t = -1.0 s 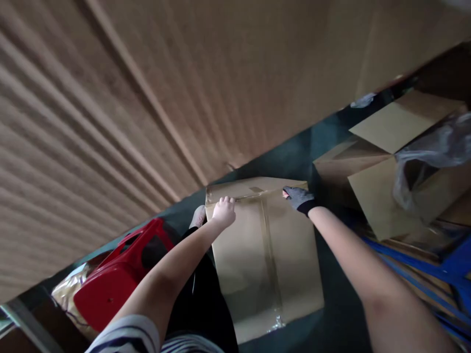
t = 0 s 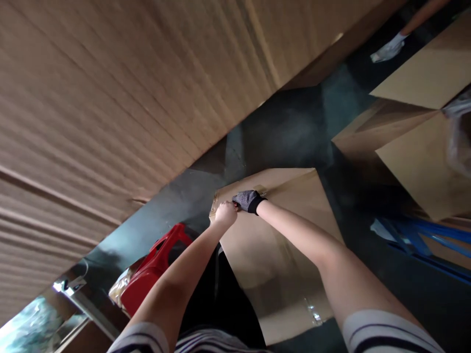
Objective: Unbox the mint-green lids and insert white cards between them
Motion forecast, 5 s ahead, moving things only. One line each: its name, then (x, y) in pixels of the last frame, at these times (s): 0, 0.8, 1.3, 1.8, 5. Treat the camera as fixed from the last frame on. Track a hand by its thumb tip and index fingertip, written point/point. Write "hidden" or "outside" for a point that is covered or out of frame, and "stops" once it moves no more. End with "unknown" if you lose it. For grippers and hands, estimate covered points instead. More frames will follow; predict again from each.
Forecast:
cardboard box of lids: (278, 250) (277, 251) (282, 253) (276, 246) (279, 240)
right hand: (235, 207)/(236, 205) (266, 193)/(266, 193) (266, 186)/(263, 188) (271, 190)/(268, 188) (276, 201)/(276, 201)

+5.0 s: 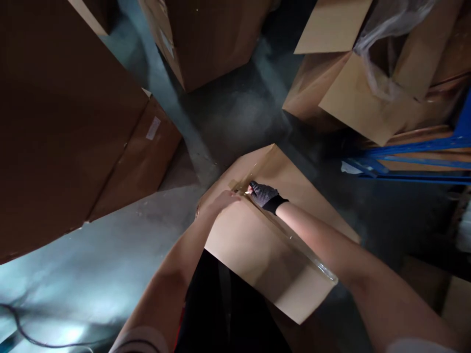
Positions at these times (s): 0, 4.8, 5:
right hand: (250, 192)/(251, 191) (242, 183)/(240, 185) (240, 185)/(241, 186)

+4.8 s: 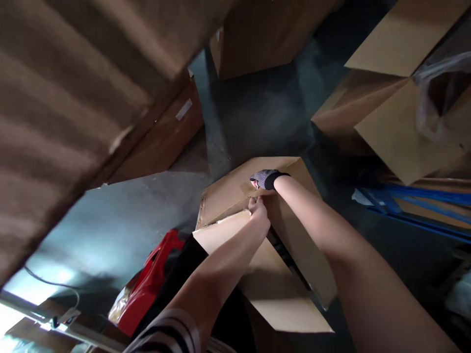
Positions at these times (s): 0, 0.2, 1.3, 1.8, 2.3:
right hand: (259, 187)/(256, 188) (255, 188)/(255, 188) (247, 183)/(248, 184) (242, 189)/(243, 188) unknown

